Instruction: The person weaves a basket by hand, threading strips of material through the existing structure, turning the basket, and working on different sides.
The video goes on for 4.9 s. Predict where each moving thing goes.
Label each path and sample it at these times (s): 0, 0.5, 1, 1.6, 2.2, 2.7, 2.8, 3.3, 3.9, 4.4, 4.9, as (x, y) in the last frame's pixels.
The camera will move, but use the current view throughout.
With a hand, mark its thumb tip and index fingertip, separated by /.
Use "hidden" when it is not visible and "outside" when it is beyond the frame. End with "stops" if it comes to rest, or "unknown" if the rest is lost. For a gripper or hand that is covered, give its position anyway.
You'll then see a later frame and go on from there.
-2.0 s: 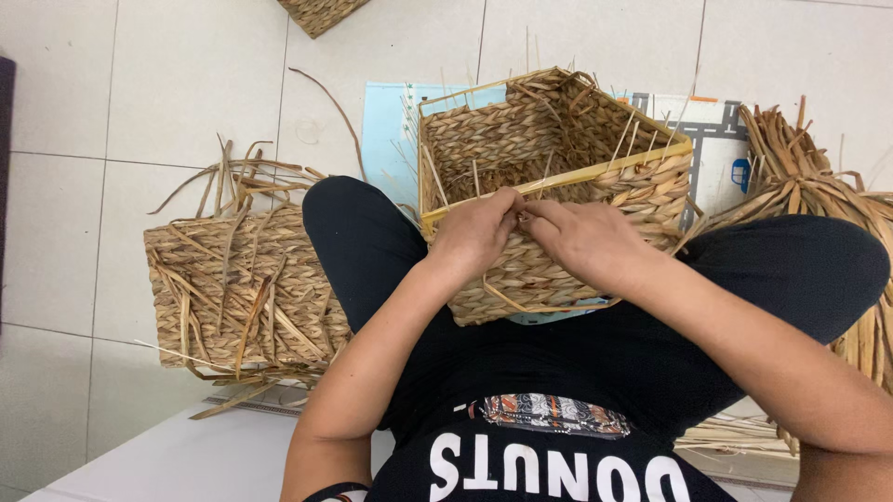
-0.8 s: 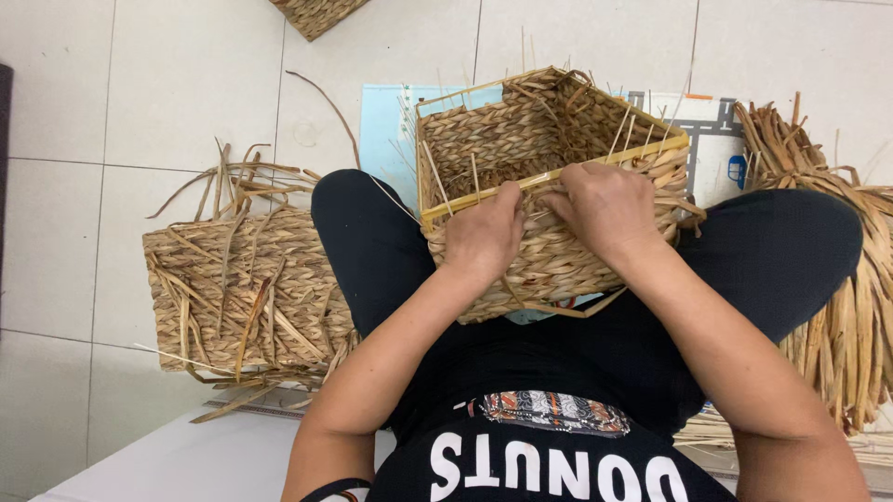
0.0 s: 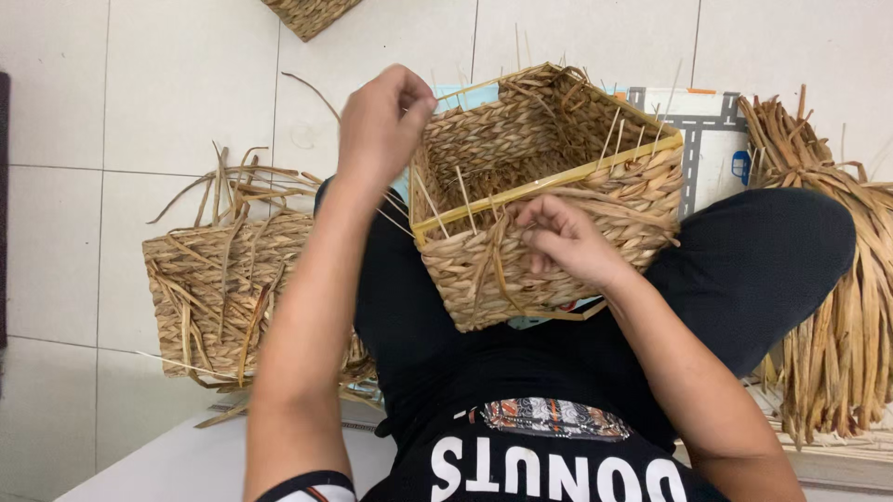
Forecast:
woven basket with yellow rim frame: (547, 195) (547, 200) (549, 194) (552, 192) (547, 189) (533, 185) (529, 184) (523, 185) (531, 168) stops
long dried straw strip: (600, 204) (600, 224) (573, 222) (409, 179) (460, 221) (454, 204) (449, 199) (454, 187) (462, 171) (470, 162) (470, 162)
left hand: (428, 90)/(421, 91) (520, 223)/(528, 224) (516, 211)/(522, 194) (310, 74)/(268, 33) (470, 214)/(474, 222) (480, 147)/(492, 191) (479, 137)/(495, 180) (460, 113)/(497, 175) (462, 213)/(462, 213) (493, 195)/(489, 180) (495, 194)/(487, 184)
right hand: (529, 236)/(521, 225) (532, 265)/(526, 258) (530, 270)/(524, 262) (534, 274)/(530, 266) (531, 227)/(522, 216) (474, 234)/(476, 219) (471, 235)/(461, 217) (453, 228)/(457, 206) (498, 169)/(486, 152) (480, 157)/(483, 149) (484, 160)/(485, 151)

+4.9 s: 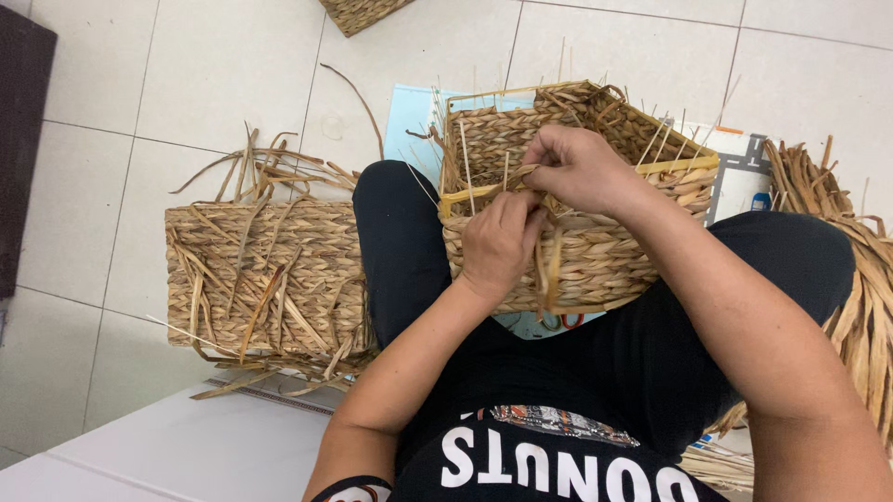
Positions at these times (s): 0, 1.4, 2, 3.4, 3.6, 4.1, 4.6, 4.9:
woven basket with yellow rim frame: (573, 198) (575, 204) (572, 207) (569, 215) (570, 216) (574, 209) stops
long dried straw strip: (516, 179) (523, 226) (525, 245) (439, 331) (375, 356) (421, 359) (472, 424) (472, 424)
golden dried straw strip: (554, 272) (554, 272) (554, 272) (554, 272) (554, 272) (554, 272) (572, 293) (575, 294)
left hand: (540, 214)/(534, 203) (497, 237)/(487, 224) (510, 253)/(511, 233) (496, 239)/(498, 230) (489, 246)/(492, 235) (516, 271)/(518, 258) (501, 242)/(499, 215) (508, 242)/(504, 204)
right hand: (531, 179)/(533, 170) (542, 251)/(544, 236) (524, 271)/(523, 253) outside (556, 237)/(543, 222) (535, 221)/(530, 211) (539, 221)/(531, 210) (544, 223)/(537, 210)

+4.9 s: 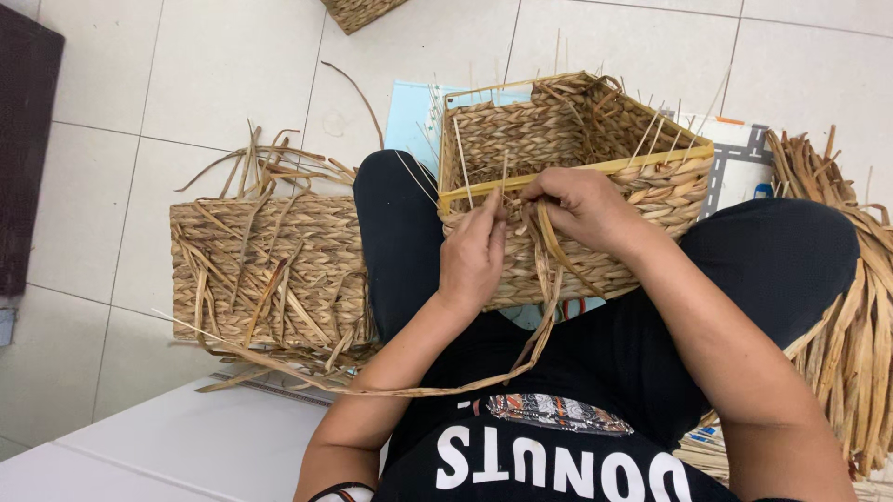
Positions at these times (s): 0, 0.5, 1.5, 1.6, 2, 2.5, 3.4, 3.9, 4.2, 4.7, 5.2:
long dried straw strip: (467, 388) (467, 388) (467, 388) (467, 388) (467, 388) (467, 388) (467, 388) (467, 388) (467, 388) (438, 382) (398, 248)
golden dried straw strip: (561, 258) (565, 248) (565, 236) (552, 243) (526, 257) (471, 212) (382, 220) (366, 260) (370, 278) (392, 304) (468, 233)
left hand: (502, 226)/(497, 189) (507, 229)/(509, 199) (530, 272)/(526, 224) (523, 259)/(520, 230) (488, 213)/(486, 192) (456, 221)/(463, 221) (317, 237)/(318, 233) (462, 210)/(464, 201) (468, 217)/(468, 213) (500, 238)/(513, 207) (468, 213)/(470, 199)
right hand: (537, 206)/(529, 194) (541, 203)/(534, 183) (514, 202)/(516, 188) (513, 205)/(514, 189) (509, 205)/(511, 189) (502, 205)/(510, 191) (511, 202)/(504, 189) (508, 216)/(502, 207) (510, 213)/(514, 203) (517, 187)/(519, 187) (489, 209)/(496, 200)

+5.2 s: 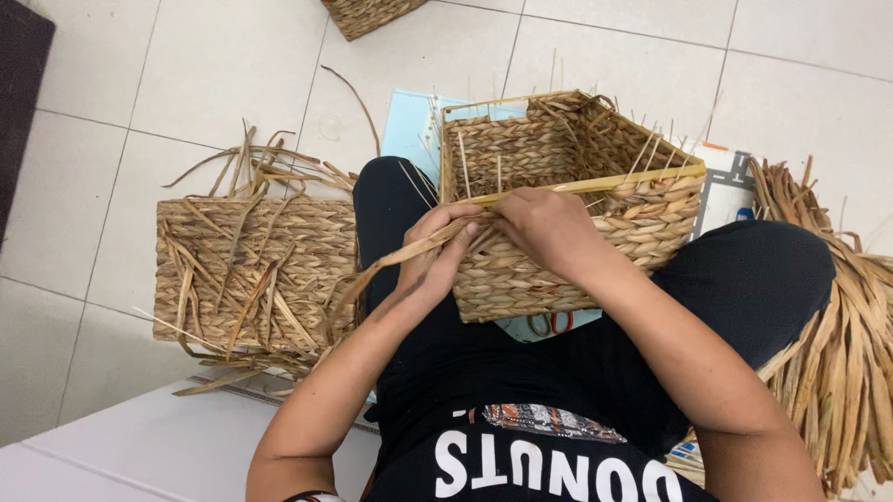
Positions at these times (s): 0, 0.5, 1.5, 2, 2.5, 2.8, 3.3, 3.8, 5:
woven basket with yellow rim frame: (568, 204) (570, 204) (570, 208) (573, 200) (570, 201) (572, 198) (567, 201) (560, 205) (546, 209)
long dried straw strip: (405, 255) (407, 214) (425, 234) (434, 243) (440, 256) (435, 256) (427, 257) (382, 286) (376, 294)
golden dried straw strip: (474, 244) hidden hidden (427, 205) (417, 219) (429, 248) (373, 255) (394, 250) (397, 254)
left hand: (473, 224)/(476, 211) (517, 252)/(511, 246) (470, 224)/(471, 220) (423, 210)/(410, 192) (488, 208)/(479, 204) (485, 233)/(481, 236) (456, 229)/(452, 224) (268, 279)/(262, 283) (288, 271)/(287, 271)
right hand: (494, 221)/(502, 213) (507, 214)/(512, 204) (498, 217)/(497, 203) (491, 224)/(496, 214) (501, 233)/(498, 215) (490, 218)/(502, 214) (481, 227)/(486, 223) (504, 213)/(500, 198) (521, 238)/(521, 231)

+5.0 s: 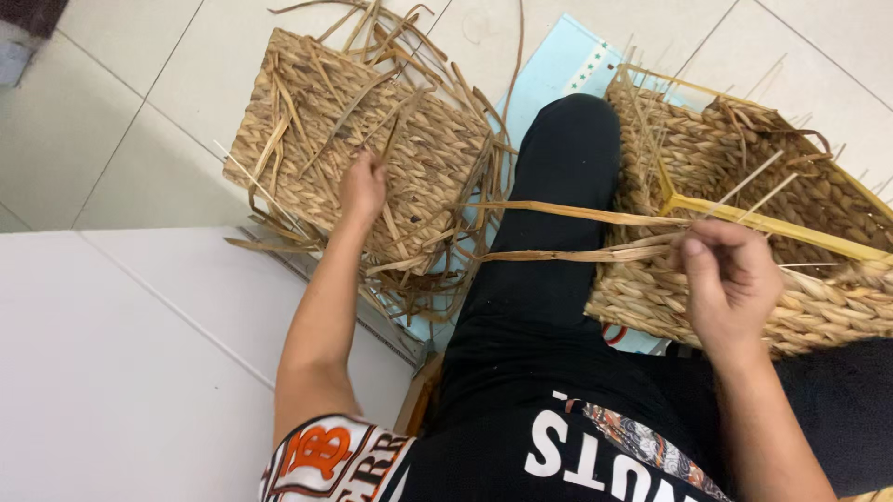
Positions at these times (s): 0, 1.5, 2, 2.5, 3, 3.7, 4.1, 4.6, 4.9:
woven basket with yellow rim frame: (746, 223) (798, 236) (794, 234) (784, 234) (787, 237) (792, 238) (786, 235) (793, 240) (797, 243)
long dried straw strip: (579, 255) (628, 246) (623, 240) (511, 219) (509, 220) (519, 238) (510, 249) (593, 220) (568, 185)
golden dried straw strip: (572, 211) (555, 212) (551, 209) (571, 201) (576, 203) (596, 209) (585, 210) (538, 225) (557, 235)
left hand: (383, 171)/(381, 170) (632, 230)/(636, 219) (640, 219)/(638, 214) (647, 216)/(649, 211) (636, 224)/(645, 215) (607, 245)/(614, 237) (619, 246)/(628, 231) (606, 209)/(601, 198) (614, 242)/(619, 226)
right hand: (692, 242)/(698, 235) (758, 219)/(749, 211) (669, 244)/(678, 232) (671, 229)/(671, 220) (673, 204)/(680, 211) (672, 211)/(673, 207) (662, 217)/(670, 206) (624, 220)/(641, 218) (647, 215)/(654, 213)

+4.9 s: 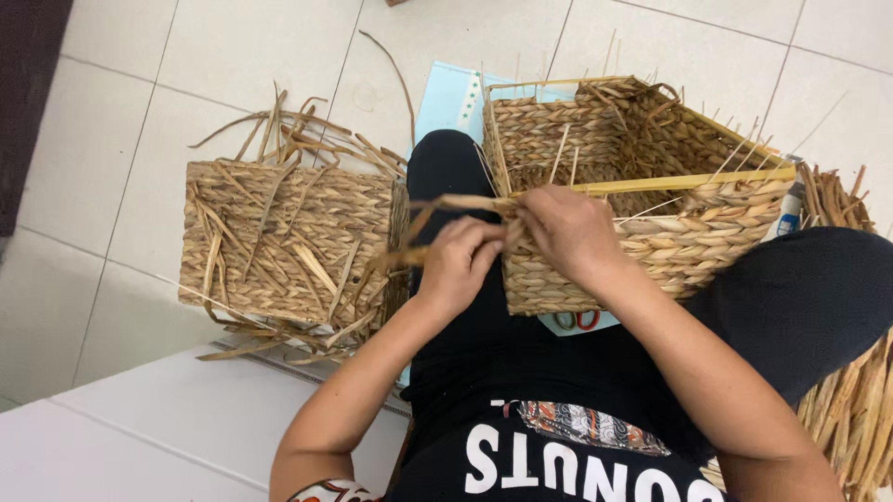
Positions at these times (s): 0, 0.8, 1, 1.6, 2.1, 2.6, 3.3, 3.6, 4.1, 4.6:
long dried straw strip: (453, 204) (460, 251) (464, 238) (520, 308) (685, 249) (635, 221) (419, 213) (430, 204) (396, 228) (439, 219)
golden dried straw strip: (412, 257) (417, 249) (409, 256) (457, 253) (457, 253) (457, 253) (457, 253) (457, 253) (480, 248) (471, 252)
left hand: (503, 240)/(503, 225) (521, 201)/(516, 196) (505, 201)/(495, 177) (476, 190)/(487, 178) (460, 192)/(455, 177) (413, 166)/(414, 153) (309, 205)/(325, 204) (377, 213)/(383, 218) (482, 223)/(478, 221) (498, 250)/(485, 246)
right hand: (521, 208)/(527, 205) (529, 219)/(527, 207) (524, 211)/(522, 199) (537, 218)/(538, 218) (625, 199)/(598, 212) (637, 206)/(625, 207) (586, 209)/(581, 198) (505, 195)/(498, 181) (521, 187)/(499, 176) (517, 189)/(497, 180)

